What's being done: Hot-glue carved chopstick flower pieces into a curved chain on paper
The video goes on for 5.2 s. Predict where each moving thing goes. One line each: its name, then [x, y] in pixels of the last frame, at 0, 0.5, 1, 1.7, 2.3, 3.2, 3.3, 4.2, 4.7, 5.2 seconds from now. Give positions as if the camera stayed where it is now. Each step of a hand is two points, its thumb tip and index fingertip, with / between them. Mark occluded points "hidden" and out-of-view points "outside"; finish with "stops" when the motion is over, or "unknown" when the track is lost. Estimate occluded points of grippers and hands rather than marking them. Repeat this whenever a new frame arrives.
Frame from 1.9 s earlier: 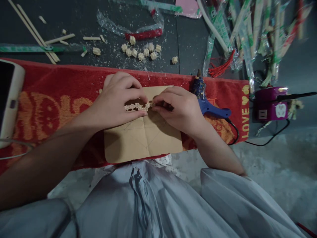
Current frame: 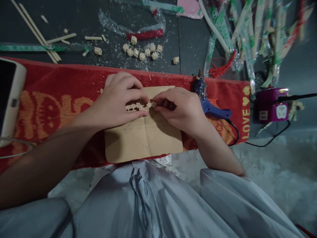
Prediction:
right hand: [158, 106]/[149, 104] [157, 107]/[151, 106] [158, 104]/[149, 106] [157, 107]/[154, 105] stops

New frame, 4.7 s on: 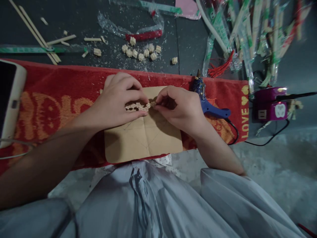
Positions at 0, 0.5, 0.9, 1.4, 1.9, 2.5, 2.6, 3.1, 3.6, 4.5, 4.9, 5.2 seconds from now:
small carved wooden flower piece: [153, 104] [153, 104] [153, 104] [153, 104] [153, 104] [153, 103] [153, 103] [153, 102] [158, 98] [154, 104] stops
left hand: [145, 108]/[147, 105] [146, 109]/[147, 106] [146, 107]/[146, 105] [146, 109]/[148, 107] [146, 110]/[148, 106] [146, 107]/[147, 105] [146, 107]/[146, 105] [145, 108]/[146, 105] [147, 102]/[146, 96] [144, 97]/[146, 104] [143, 97]/[141, 106] [133, 91]/[136, 98]
right hand: [158, 107]/[154, 105] [157, 107]/[154, 106] [158, 107]/[155, 106] [157, 108]/[154, 105] [157, 108]/[154, 105] [157, 107]/[153, 107] [157, 107]/[152, 107] [157, 104]/[150, 104] [153, 100]/[152, 96] [150, 104]/[148, 104] [150, 106]/[149, 107] [152, 105]/[148, 103]

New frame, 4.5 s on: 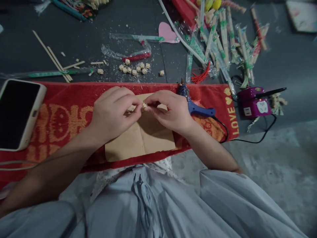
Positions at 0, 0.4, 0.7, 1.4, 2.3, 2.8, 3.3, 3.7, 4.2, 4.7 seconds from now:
blue hot glue gun: [188, 102] [188, 102] [188, 102] [188, 102] [188, 102] [188, 102] [187, 105] [201, 98] [204, 110] [190, 121]
left hand: [137, 102]/[139, 108] [136, 102]/[135, 109] [128, 97]/[131, 102] [143, 104]/[139, 109] [140, 112]/[139, 107] [139, 109]/[137, 108] stops
right hand: [142, 106]/[141, 108] [142, 108]/[142, 109] [144, 107]/[141, 107] [143, 108]/[141, 103] [153, 104]/[147, 105] [187, 107]/[190, 96] [192, 114]/[192, 107] [197, 106]/[194, 100] [194, 119]/[193, 113] [179, 135]/[176, 134]

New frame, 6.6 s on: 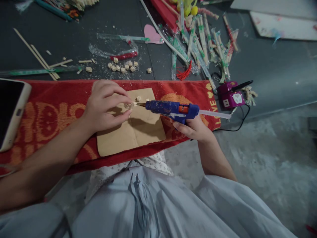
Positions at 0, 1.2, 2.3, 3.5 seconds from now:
blue hot glue gun: [176, 110] [177, 110] hidden [178, 92]
right hand: [170, 125]/[171, 128] [170, 125]/[167, 126] [146, 101]/[141, 97] [139, 106]/[136, 109]

